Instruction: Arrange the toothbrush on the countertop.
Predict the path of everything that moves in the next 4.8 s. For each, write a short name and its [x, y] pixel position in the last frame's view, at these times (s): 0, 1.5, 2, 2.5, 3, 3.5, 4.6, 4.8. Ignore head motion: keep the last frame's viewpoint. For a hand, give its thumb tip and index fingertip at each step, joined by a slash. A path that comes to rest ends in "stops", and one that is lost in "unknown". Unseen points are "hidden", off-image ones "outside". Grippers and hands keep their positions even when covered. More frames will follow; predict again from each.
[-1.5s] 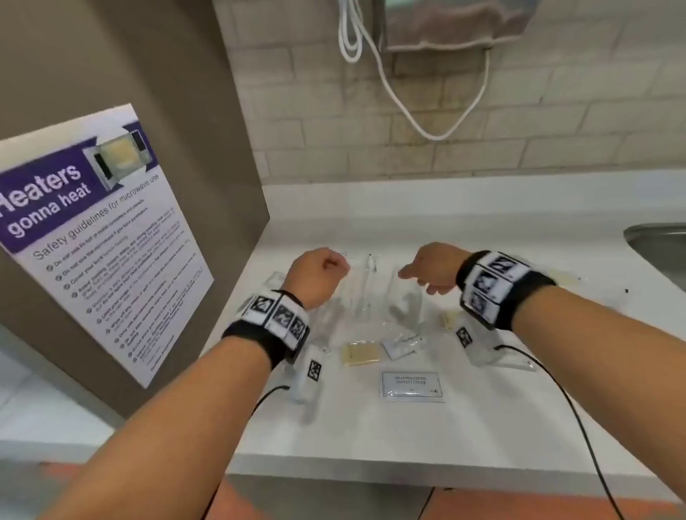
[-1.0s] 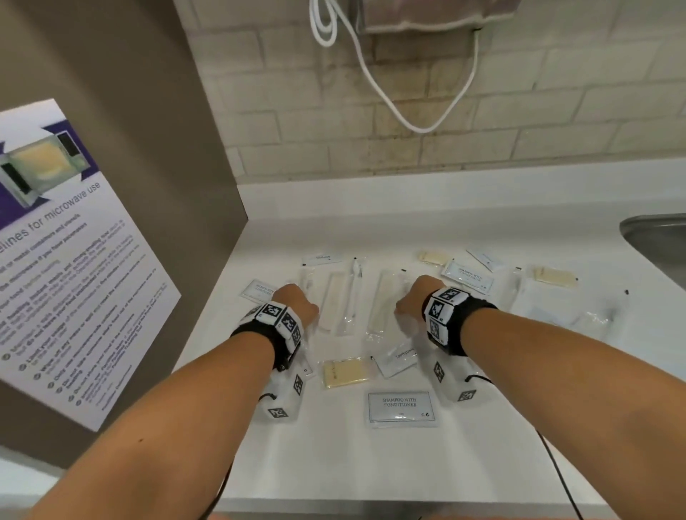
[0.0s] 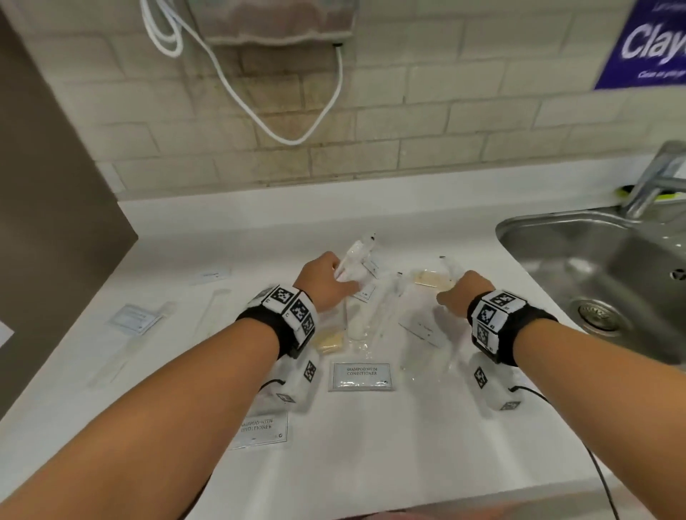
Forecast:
bunch of wrapped white toothbrushes: [354, 268] [188, 235] [161, 246] [180, 254] [155, 256] [166, 261] [143, 234] [135, 226]
bunch of wrapped white toothbrushes: hidden [269, 235] [195, 237] [210, 260] [209, 259] [211, 260] [203, 245] [205, 251]
left hand: [360, 282]/[340, 275] [212, 241]/[198, 247] [167, 244]/[146, 242] [193, 252]/[178, 260] [154, 238]/[161, 256] [158, 254]/[150, 260] [189, 271]/[199, 258] [194, 261]/[201, 249]
right hand: [441, 297]/[452, 281] [272, 228]/[271, 230] [174, 236]/[184, 239] [195, 266]/[208, 262] [198, 245]/[209, 250] [229, 240]/[240, 241] [198, 271]/[211, 251] [207, 268]/[211, 256]

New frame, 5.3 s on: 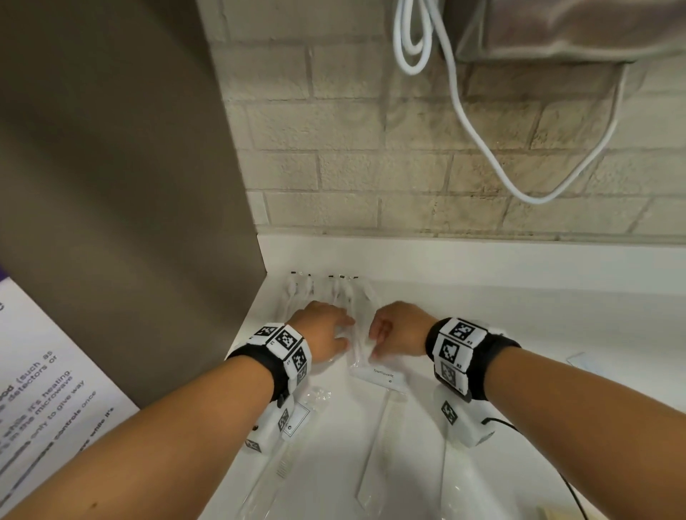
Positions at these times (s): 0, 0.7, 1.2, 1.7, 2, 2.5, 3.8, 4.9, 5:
bunch of wrapped white toothbrushes: [307, 297] [307, 297] [307, 297] [293, 298] stops
bunch of wrapped white toothbrushes: [359, 313] [368, 307] [363, 310] [366, 300] [366, 300] [366, 300] [356, 290] [357, 303] [357, 302]
left hand: [351, 339]/[355, 318] [366, 339]/[366, 308] [346, 329]/[344, 298] [276, 332]/[268, 337] [274, 331]/[264, 335] [272, 328]/[263, 334] [326, 333]/[333, 309] [346, 336]/[351, 307] [346, 337]/[351, 308]
right hand: [374, 356]/[371, 341] [380, 349]/[379, 324] [367, 334]/[371, 308] [291, 344]/[293, 314] [291, 345]/[296, 321] [290, 347]/[300, 331] [335, 344]/[339, 311] [360, 344]/[357, 310] [361, 344]/[356, 310]

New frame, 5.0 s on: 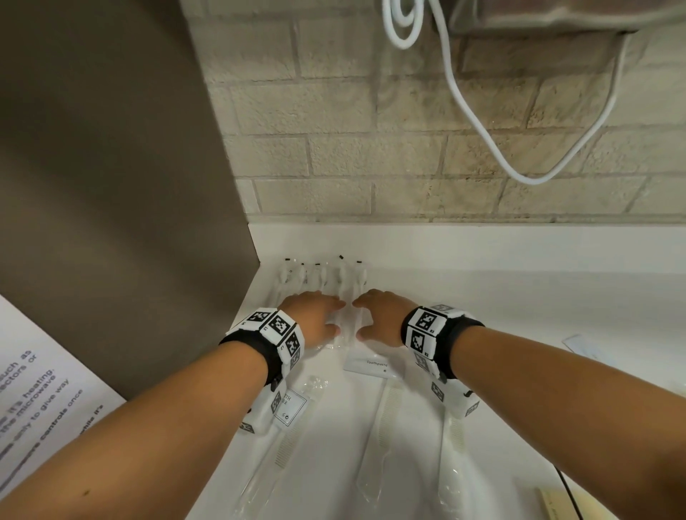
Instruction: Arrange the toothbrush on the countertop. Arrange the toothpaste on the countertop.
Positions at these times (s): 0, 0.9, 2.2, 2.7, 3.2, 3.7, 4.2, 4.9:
bunch of wrapped white toothbrushes: [352, 289] [348, 303] stops
stack of white toothpaste sachets: hidden outside outside outside outside outside [623, 401] [614, 391]
white toothpaste sachet: [369, 366] [363, 364] [568, 469] outside outside hidden hidden hidden
white toothpaste sachet: [583, 346] [583, 346] [583, 346] [583, 346] [583, 346] [583, 346] [615, 359] [671, 382]
left hand: [342, 325]/[346, 296] [292, 385]/[290, 355] [457, 498]/[443, 453] outside [680, 498]/[669, 519] outside [639, 403]/[627, 371] [622, 396]/[627, 368]
right hand: [357, 332]/[352, 298] [388, 376]/[376, 363] [587, 509]/[575, 477] outside outside outside [678, 388]/[675, 377] outside

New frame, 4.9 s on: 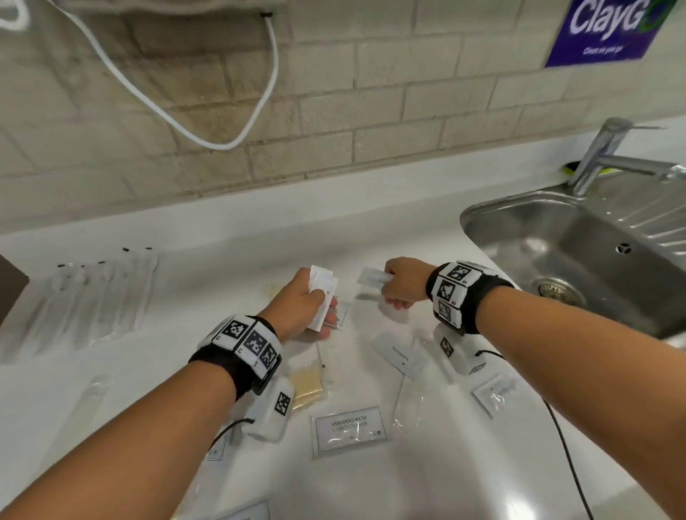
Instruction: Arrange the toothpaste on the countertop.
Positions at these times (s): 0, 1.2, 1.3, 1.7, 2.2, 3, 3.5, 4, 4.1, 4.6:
stack of white toothpaste sachets: [320, 296] [425, 352] [436, 356] [429, 365] [391, 358] [266, 275] [201, 278] [240, 290] [248, 303] [276, 339]
white toothpaste sachet: [374, 279] [501, 370] [508, 365] [500, 371] [456, 317] [282, 264] [240, 299] hidden hidden hidden
white toothpaste sachet: [497, 395] [494, 397] [498, 395] [496, 397] [450, 352] hidden hidden hidden hidden hidden
left hand: [317, 297]/[328, 277] [427, 349]/[431, 330] [435, 357]/[442, 334] [427, 366]/[434, 345] [387, 359]/[397, 343] [258, 270]/[263, 257] [195, 267]/[211, 257] [237, 305]/[236, 288] [239, 316]/[242, 304] [258, 350]/[266, 332]
right hand: [388, 290]/[386, 293] [524, 417]/[506, 371] [525, 417]/[518, 388] [519, 417]/[523, 394] [460, 346]/[482, 354] [264, 298]/[264, 297] [244, 311]/[243, 300] [241, 314]/[226, 270] [257, 319]/[246, 299] [287, 338]/[282, 333]

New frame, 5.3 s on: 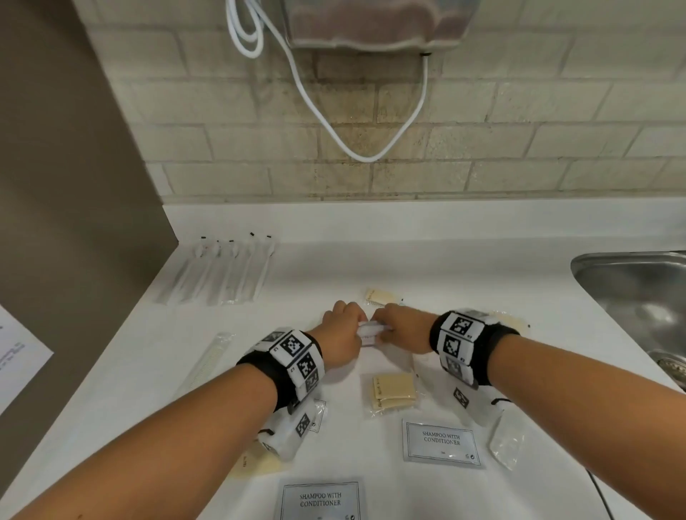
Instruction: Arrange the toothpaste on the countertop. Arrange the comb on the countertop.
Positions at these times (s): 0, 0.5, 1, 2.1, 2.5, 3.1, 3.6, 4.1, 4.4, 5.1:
stack of white toothpaste sachets: [371, 332] [329, 251] [316, 237] [315, 238] stops
wrapped white comb: [278, 368] [278, 368] [278, 368] [278, 368] [278, 368] [278, 368] [271, 360] [264, 352] [206, 314] [264, 322]
wrapped white comb: [204, 367] hidden hidden hidden hidden hidden hidden hidden hidden [264, 321]
wrapped white comb: [318, 348] [318, 348] [318, 348] [318, 348] [318, 348] [318, 348] [326, 343] [334, 339] [327, 338] [330, 300]
left hand: [353, 333]/[361, 320] [322, 248]/[299, 234] [311, 240]/[294, 231] [319, 244]/[301, 244] [312, 247]/[300, 245] [312, 243]/[296, 237] [293, 369]/[277, 356] [268, 348]/[258, 363] [222, 329]/[195, 326] [280, 329]/[263, 329]
right hand: [376, 334]/[380, 336] [339, 255]/[344, 249] [321, 241]/[329, 237] [326, 243]/[335, 238] [324, 244]/[335, 238] [327, 252]/[334, 239] [308, 365]/[333, 351] [335, 367]/[344, 362] [335, 364]/[348, 364] [331, 324]/[347, 331]

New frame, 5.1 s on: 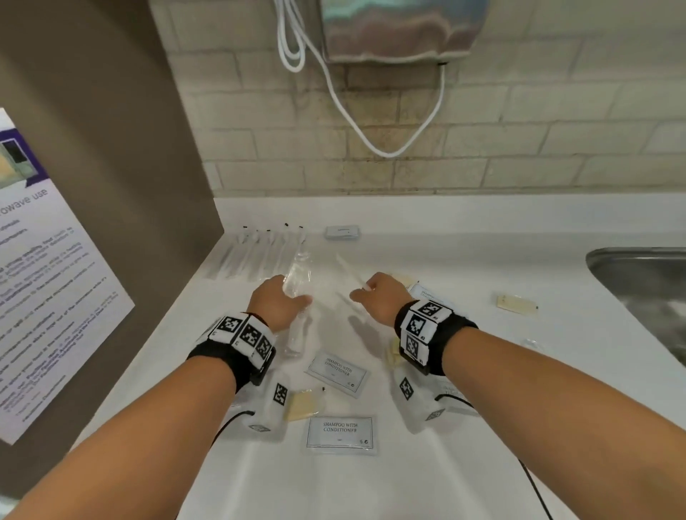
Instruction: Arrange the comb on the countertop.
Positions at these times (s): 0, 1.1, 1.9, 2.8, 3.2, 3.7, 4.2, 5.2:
wrapped white comb: [298, 289] [377, 299] [383, 294] [444, 298] [427, 299] [431, 280] [400, 248] [388, 232]
wrapped white comb: [298, 289] [381, 300] [386, 294] [449, 300] [433, 299] [443, 285] [414, 250] [415, 248]
wrapped white comb: hidden hidden hidden [507, 377] [520, 388] [497, 297] [455, 215] [439, 229]
left hand: [311, 294]/[297, 295] [397, 303]/[381, 297] [400, 300]/[387, 296] [461, 303]/[447, 299] [443, 299]/[434, 298] [447, 278]/[438, 269] [414, 239]/[407, 240] [393, 223]/[392, 229]
right hand: [354, 292]/[368, 298] [427, 327]/[430, 322] [429, 328]/[429, 316] [500, 372]/[535, 372] [511, 377]/[508, 320] [498, 313]/[501, 316] [457, 227]/[462, 225] [430, 239]/[443, 241]

